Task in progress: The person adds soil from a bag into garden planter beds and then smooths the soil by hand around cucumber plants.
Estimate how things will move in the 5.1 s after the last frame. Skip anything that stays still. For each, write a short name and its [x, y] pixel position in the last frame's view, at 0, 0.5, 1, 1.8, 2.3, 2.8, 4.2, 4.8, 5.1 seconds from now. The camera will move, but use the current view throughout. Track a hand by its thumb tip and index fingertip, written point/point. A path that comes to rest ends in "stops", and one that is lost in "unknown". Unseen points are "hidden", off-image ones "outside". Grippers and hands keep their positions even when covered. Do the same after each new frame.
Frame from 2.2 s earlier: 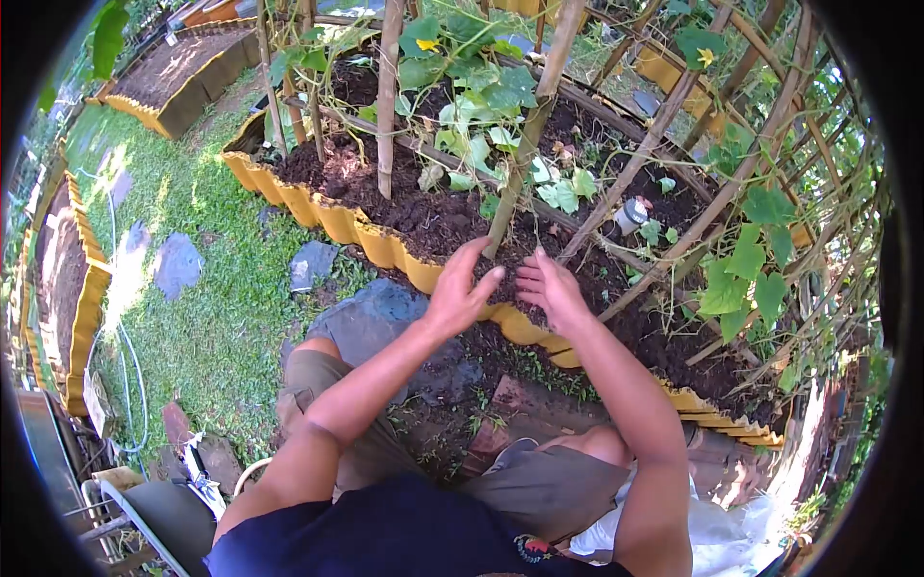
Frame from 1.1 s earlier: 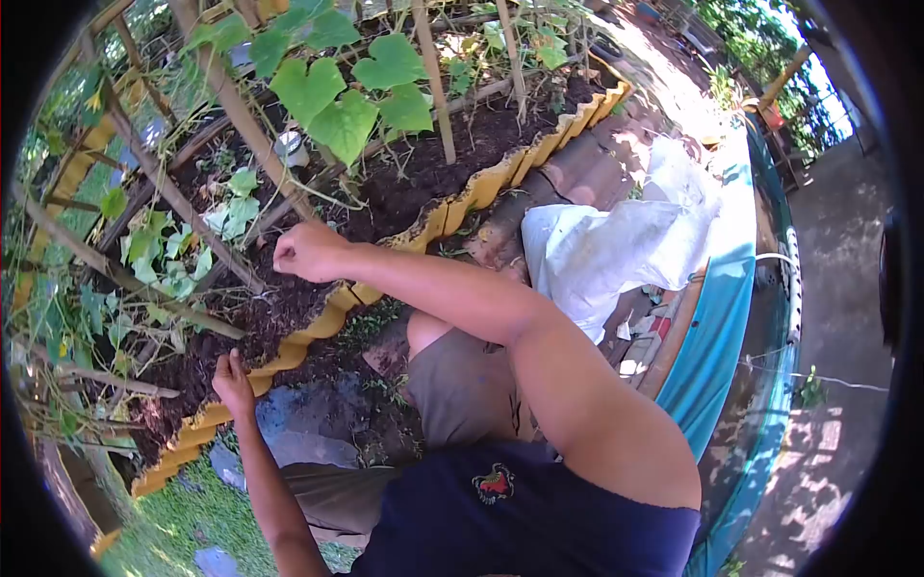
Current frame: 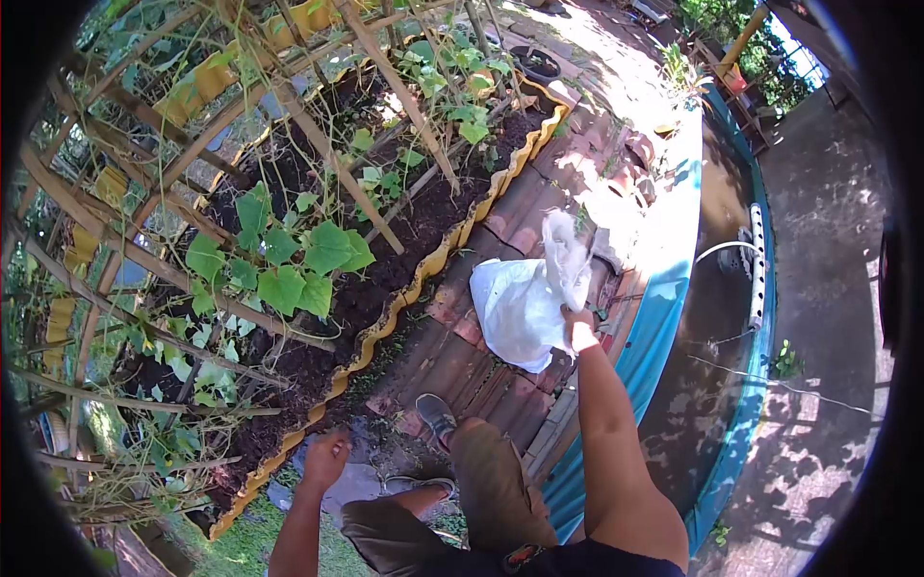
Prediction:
white woven soil sack: [528, 300] [522, 321] [422, 448] outside hidden hidden hidden hidden hidden
left hand: [347, 448]/[344, 438] [367, 508]/[341, 478] [545, 517]/[477, 469] outside unknown
right hand: [561, 306]/[566, 306] [581, 297]/[574, 300] [562, 516]/[541, 504] outside [497, 492]/[487, 475] [258, 573]/[263, 572] outside unknown

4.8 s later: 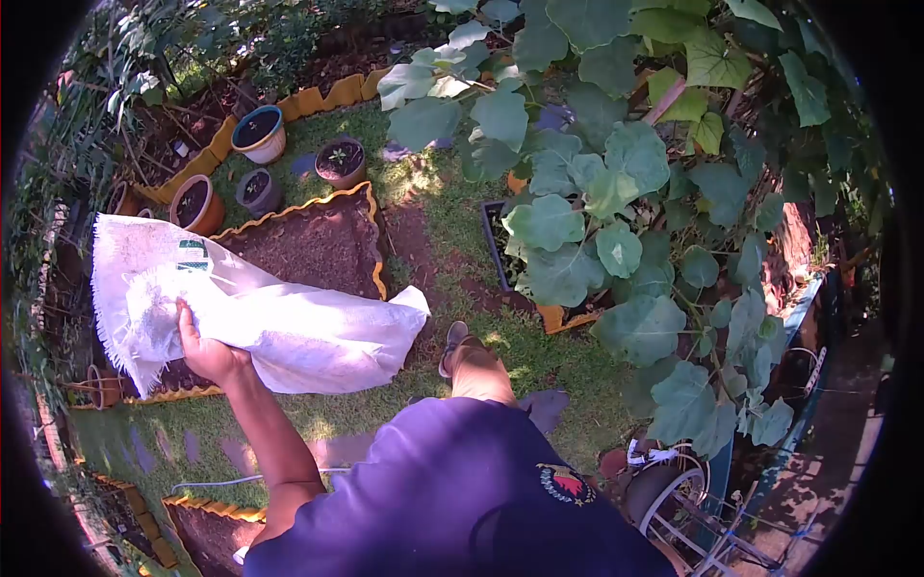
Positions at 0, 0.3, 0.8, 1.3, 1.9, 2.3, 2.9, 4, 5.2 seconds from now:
white woven soil sack: [260, 320] [270, 208] [311, 67] [398, 19] [457, 5] [479, 3] [459, 18] [494, 92] [500, 147]
left hand: [195, 312]/[183, 294] [204, 192]/[191, 181] [281, 45]/[279, 45] [393, 10]/[392, 8] outside outside [458, 8]/[466, 12] [529, 95]/[532, 101] [526, 136]/[526, 137]
right hand: [581, 439]/[582, 443] [596, 369]/[598, 374] [588, 250]/[593, 255] [559, 220]/[567, 228] [506, 218]/[515, 230] [376, 182]/[380, 196] [355, 122]/[358, 137] [443, 67]/[442, 75] [466, 133]/[462, 146]

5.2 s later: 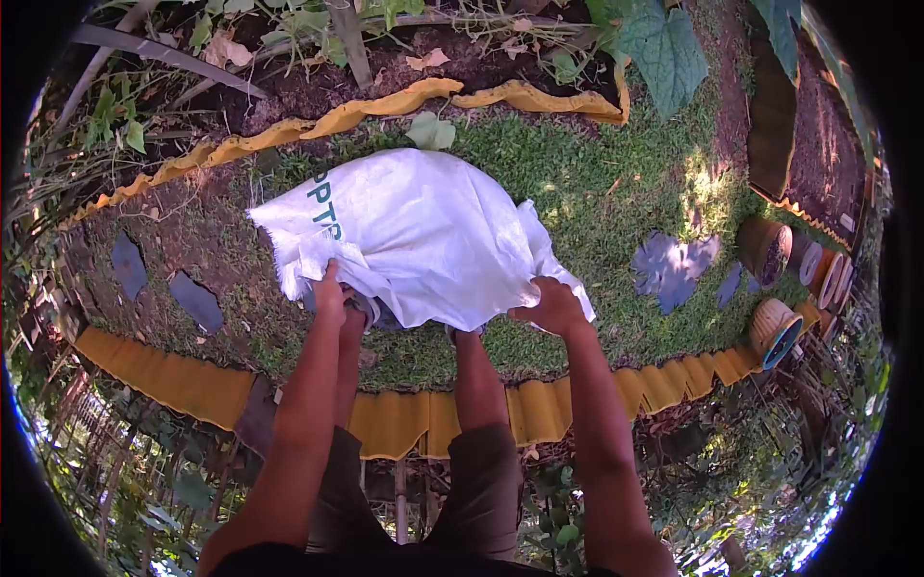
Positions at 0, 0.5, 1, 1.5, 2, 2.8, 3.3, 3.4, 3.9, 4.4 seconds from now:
white woven soil sack: [419, 238] [416, 243] [408, 246] [421, 213] [443, 183] [473, 275] [477, 331] [466, 314] [442, 208] [467, 208]
left hand: [334, 259]/[334, 261] [359, 268]/[357, 265] [353, 272]/[350, 269] [347, 240]/[342, 237] [388, 210]/[369, 198] [395, 245]/[391, 225] [385, 215]/[397, 192] [359, 204]/[373, 181] [302, 233]/[305, 203] [364, 225]/[381, 193]
right hand: [520, 304]/[540, 269] [427, 237]/[439, 222] [434, 231]/[451, 213] [473, 216]/[491, 197] [480, 274]/[495, 221] [568, 412]/[587, 367] [565, 490]/[569, 452] [551, 467]/[549, 424] [573, 302]/[586, 278] [553, 314]/[575, 272]

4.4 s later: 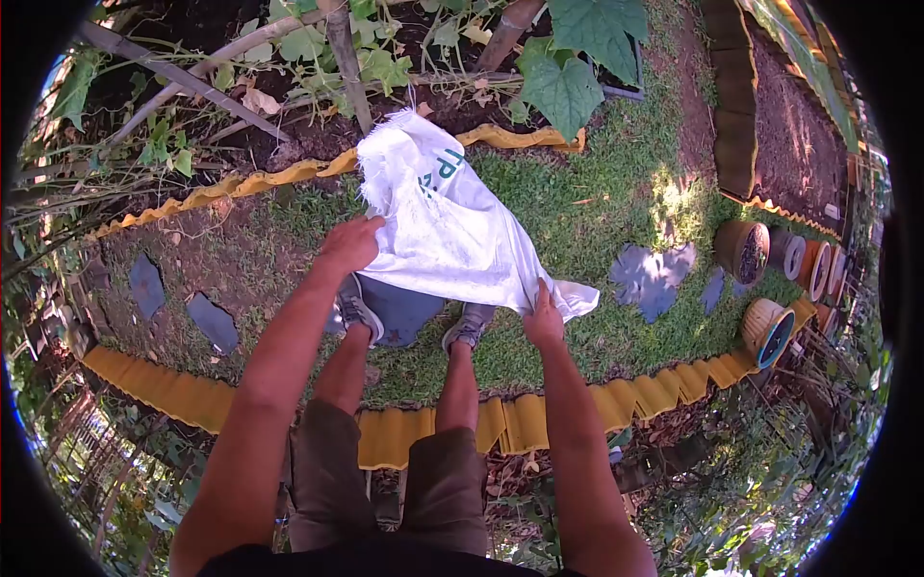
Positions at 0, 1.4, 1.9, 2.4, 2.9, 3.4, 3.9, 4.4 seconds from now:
white woven soil sack: [450, 228] [449, 214] [463, 219] [437, 333] [331, 371] [223, 405] [178, 400] [128, 390]
left hand: [370, 241]/[383, 218] [371, 215]/[388, 200] [404, 202]/[416, 173] [380, 165]/[390, 133] [338, 220]/[344, 173] [205, 196]/[198, 167] [166, 209]/[155, 190] [116, 246]/[105, 224]
right hand: [529, 315]/[546, 278] [505, 287]/[538, 255] [518, 330]/[516, 326] [537, 478]/[530, 476] [447, 549]/[446, 545] outside outside outside

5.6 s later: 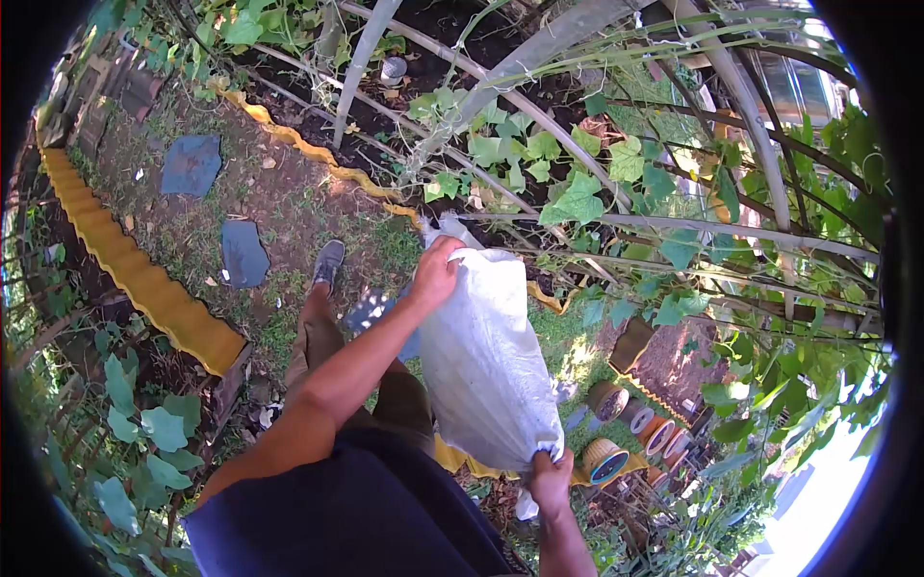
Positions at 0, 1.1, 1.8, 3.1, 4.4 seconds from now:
white woven soil sack: [485, 358] [407, 345] [319, 331] [269, 241] [158, 172]
left hand: [458, 260]/[465, 251] [413, 248]/[419, 236] [343, 210]/[354, 195] [279, 149]/[285, 137] [207, 82]/[213, 75]
right hand: [532, 456]/[527, 460] [451, 487]/[447, 487] [389, 532]/[387, 534] [292, 389]/[302, 380] [135, 264]/[142, 262]

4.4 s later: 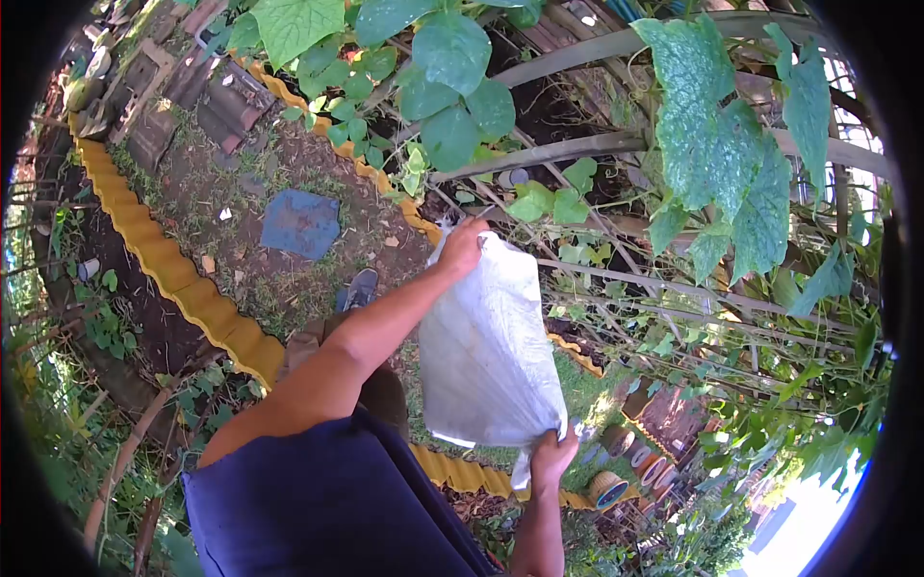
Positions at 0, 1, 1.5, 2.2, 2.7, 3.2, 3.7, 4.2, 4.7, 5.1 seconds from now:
white woven soil sack: [488, 346] [514, 353] [522, 362] [516, 366] [526, 352] [512, 351] [481, 348] [398, 338] [327, 338] [287, 303]
left hand: [482, 242]/[489, 236] [521, 266]/[527, 258] [517, 274]/[522, 268] [518, 265]/[524, 260] [521, 265]/[528, 258] [514, 259]/[519, 255] [465, 261]/[472, 255] [417, 262]/[427, 258] [344, 266]/[355, 262] [325, 206]/[335, 200]
right hand: [548, 433]/[544, 430] [562, 443]/[559, 438] [569, 452]/[566, 449] [586, 461]/[583, 460] [570, 457]/[567, 454] [567, 450]/[564, 444] [522, 446]/[521, 437] [441, 456]/[443, 453] [353, 460]/[357, 460] [286, 408]/[296, 416]

